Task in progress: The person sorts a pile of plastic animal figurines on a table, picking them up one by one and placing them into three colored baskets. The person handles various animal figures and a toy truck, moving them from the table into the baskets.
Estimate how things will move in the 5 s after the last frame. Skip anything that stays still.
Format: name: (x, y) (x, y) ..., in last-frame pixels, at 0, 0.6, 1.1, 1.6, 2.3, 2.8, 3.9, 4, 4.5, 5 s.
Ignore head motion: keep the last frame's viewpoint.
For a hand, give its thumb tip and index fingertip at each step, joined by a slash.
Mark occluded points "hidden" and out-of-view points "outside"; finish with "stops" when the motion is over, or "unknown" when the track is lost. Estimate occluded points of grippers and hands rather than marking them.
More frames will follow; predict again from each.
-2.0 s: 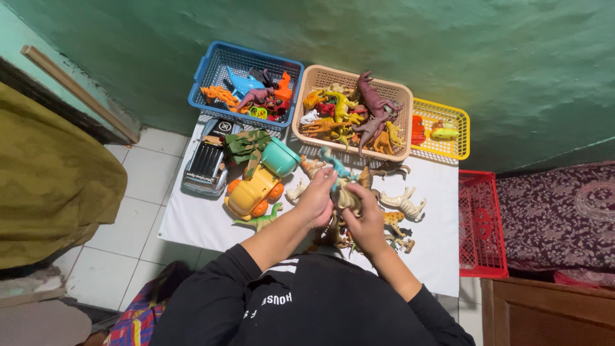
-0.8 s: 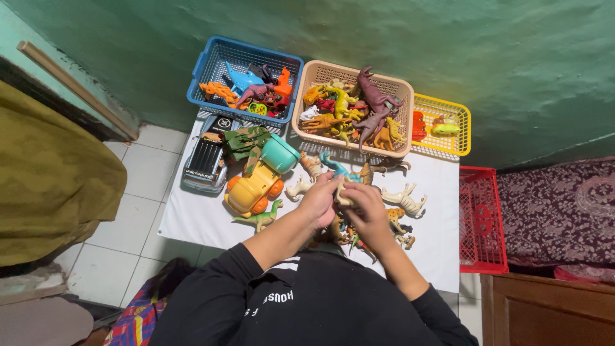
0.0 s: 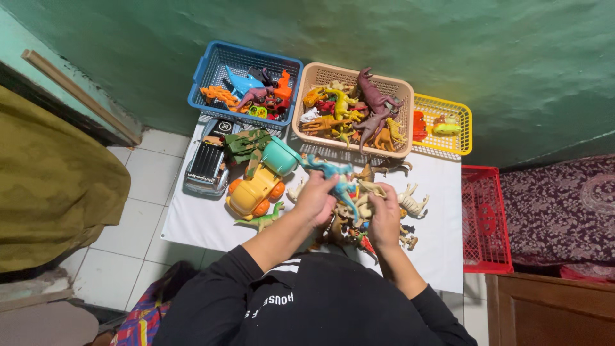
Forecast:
blue toy dinosaur: (336, 178) (330, 171) (351, 196) (358, 171) (323, 108) stops
cream wiping cloth: (369, 195) (357, 193) (367, 186) (389, 172) (334, 182) (359, 173) (367, 200) (366, 201) (381, 202) (363, 183)
pale orange toy tiger: (313, 164) (313, 164) (313, 164) (313, 164) (313, 164) (336, 171) (268, 78) stops
yellow and red toy vehicle: hidden (344, 182) (344, 182) (344, 182) (344, 182) (344, 182) (344, 182) (344, 182) (350, 181) (366, 197)
left hand: (336, 175)/(334, 168) (338, 176)/(336, 169) (352, 203)/(360, 203) (323, 172)/(322, 154) (317, 209)/(312, 198) (325, 194)/(323, 168) (321, 163)/(323, 144) (331, 192)/(341, 179) (330, 196)/(336, 173) (356, 212)/(355, 196)
right hand: (375, 191)/(375, 183) (349, 196)/(363, 197) (372, 186)/(370, 173) (378, 168)/(380, 165) (336, 185)/(335, 176) (356, 173)/(352, 173) (368, 207)/(368, 192) (367, 208)/(366, 193) (378, 208)/(380, 195) (366, 185)/(362, 183)

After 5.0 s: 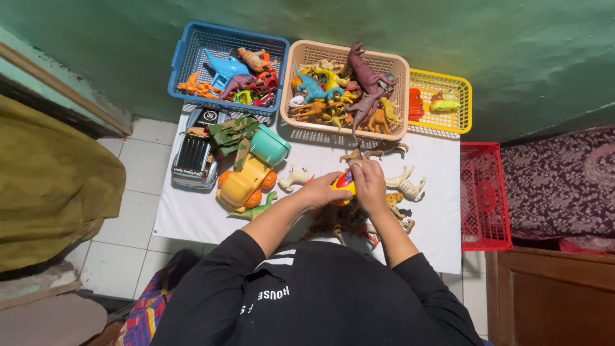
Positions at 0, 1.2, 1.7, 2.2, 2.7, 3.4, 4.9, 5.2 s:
cream wiping cloth: (355, 165) (366, 178) (346, 207) (355, 208) (332, 168) (335, 174) (346, 162) (350, 171)
yellow and red toy vehicle: (343, 185) (347, 201) (330, 184) (326, 224) (324, 202) (321, 200) (340, 198) (339, 196)
left hand: (349, 196)/(348, 179) (351, 195)/(361, 182) (342, 169)/(342, 158) (353, 209)/(358, 212) (325, 169)/(335, 178) (323, 165)/(326, 168) (341, 170)/(355, 174) (342, 178)/(351, 185)
right hand: (358, 167)/(354, 165) (370, 160)/(357, 169) (359, 167)/(348, 156) (341, 180)/(331, 172) (335, 189)/(333, 176) (350, 185)/(342, 172) (356, 167)/(351, 156) (353, 160)/(352, 169)

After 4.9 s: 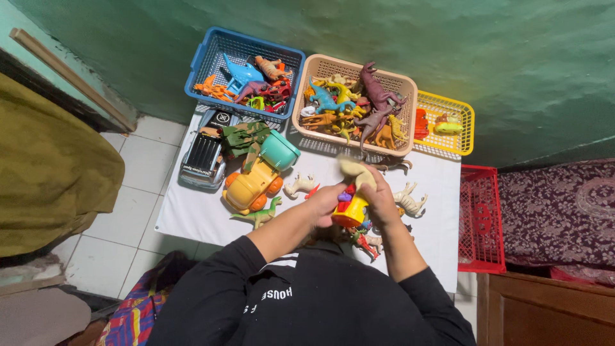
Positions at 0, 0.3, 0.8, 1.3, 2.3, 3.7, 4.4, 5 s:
cream wiping cloth: (357, 173) (361, 182) (346, 167) (357, 196) (457, 187) (434, 177) (408, 190) (385, 191)
yellow and red toy vehicle: (351, 207) (351, 205) (357, 211) (363, 217) (448, 153) (436, 116) stops
long brown toy dinosaur: (391, 165) (391, 165) (391, 165) (391, 165) hidden (425, 150) (261, 95) (251, 74)
left hand: (350, 181)/(362, 186) (351, 188)/(359, 196) (339, 172)/(351, 171) (349, 186)/(365, 190) (364, 174)/(366, 174) (352, 178)/(359, 184) (265, 110)/(265, 107) (283, 116)/(283, 109)
right hand: (368, 179)/(362, 168) (365, 172)/(362, 181) (338, 197)/(337, 175) (385, 176)/(370, 170) (463, 167)/(459, 162) (427, 173)/(433, 170) (398, 183)/(407, 174) (389, 195)/(383, 186)

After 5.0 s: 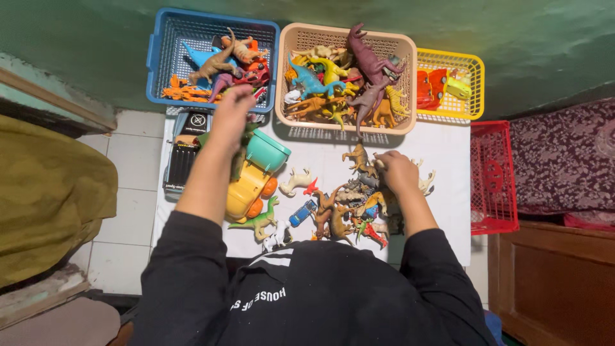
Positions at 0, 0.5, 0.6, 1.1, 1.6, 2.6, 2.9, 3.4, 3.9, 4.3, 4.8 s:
cream wiping cloth: (380, 164) (370, 165) (373, 166) (350, 193) (345, 180) (367, 166) (349, 164) (372, 149) (371, 141) (358, 158) (347, 168)
tan toy dinosaur: (358, 157) (356, 158) (356, 159) (333, 182) (242, 102) (207, 66) stops
white toy goat: (298, 181) (298, 181) (298, 181) (298, 181) (298, 181) (319, 161) (326, 154) (338, 169) (331, 162) (337, 163) (333, 155)
left hand: (254, 100)/(252, 91) (310, 168)/(311, 159) (319, 175)/(318, 164) (333, 184)/(334, 151) (252, 104)/(234, 85) (300, 169)/(309, 150) (335, 163)/(322, 146) (340, 174)/(334, 161) (329, 161)/(328, 156) (332, 168)/(340, 156) (330, 170)/(336, 148)
right hand: (384, 167)/(377, 159) (368, 169)/(372, 162) (369, 169)/(371, 163) (348, 189)/(334, 177) (344, 168)/(336, 168) (378, 161)/(374, 153) (362, 159)/(353, 154) (379, 138)/(364, 137) (370, 152)/(360, 149) (374, 152)/(365, 137) (351, 174)/(347, 156)

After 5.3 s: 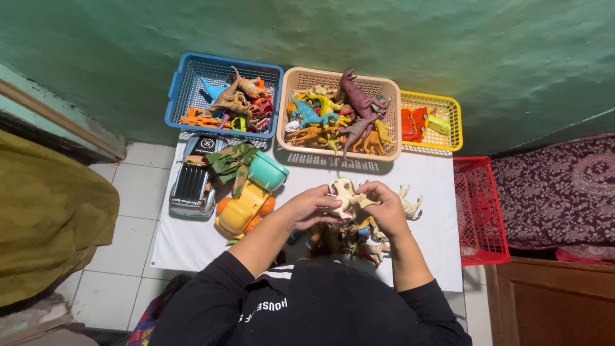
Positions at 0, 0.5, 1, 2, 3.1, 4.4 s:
cream wiping cloth: (354, 199) (339, 200) (347, 210) (350, 200) (349, 190) (381, 180)
white toy goat: (341, 193) (334, 174) (337, 188) (336, 194) (330, 192) (378, 154)
left hand: (338, 201)/(345, 192) (330, 182)/(335, 173) (333, 188)/(334, 178) (334, 198)/(336, 191) (324, 183)/(327, 185) (339, 193)/(337, 181)
right hand: (361, 206)/(358, 194) (353, 206)/(345, 186) (364, 200)/(358, 189) (356, 185)/(349, 177) (350, 194)/(350, 183) (376, 170)/(382, 157)

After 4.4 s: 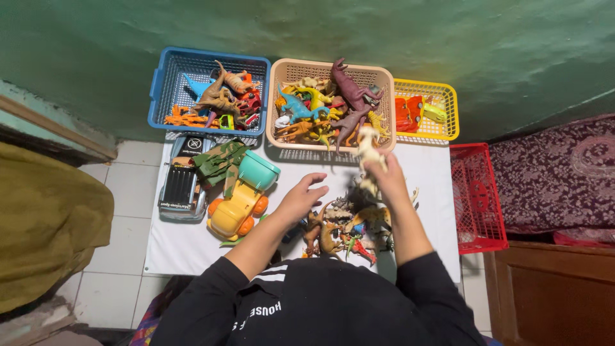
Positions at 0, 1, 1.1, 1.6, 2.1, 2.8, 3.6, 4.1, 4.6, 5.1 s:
cream wiping cloth: (371, 173) (352, 207) (339, 213) (322, 190) (324, 192) (347, 193) (345, 195) (346, 127) (416, 194) (413, 198)
white toy goat: (367, 146) (341, 96) stops
small orange toy animal: hidden hidden hidden hidden hidden (329, 197) (326, 199) (339, 94) (343, 111) (343, 111)
white striped toy zebra: (390, 202) (390, 202) (390, 202) (390, 202) (390, 202) (390, 202) (390, 202) (394, 196) (397, 192) (404, 181)
left hand: (327, 189)/(326, 176) (333, 204)/(331, 188) (330, 199)/(332, 189) (331, 210)/(333, 212) (323, 198)/(330, 197) (320, 196)/(326, 192) (320, 196)/(324, 192) (296, 198)/(298, 189) (309, 199)/(311, 191) (335, 210)/(335, 201)
right hand: (366, 163)/(372, 148) (345, 195)/(345, 191) (335, 203)/(332, 199) (321, 196)/(320, 191) (330, 203)/(326, 191) (341, 194)/(339, 193) (335, 200)/(337, 194) (355, 112)/(349, 107) (408, 199)/(416, 184) (397, 202)/(412, 189)

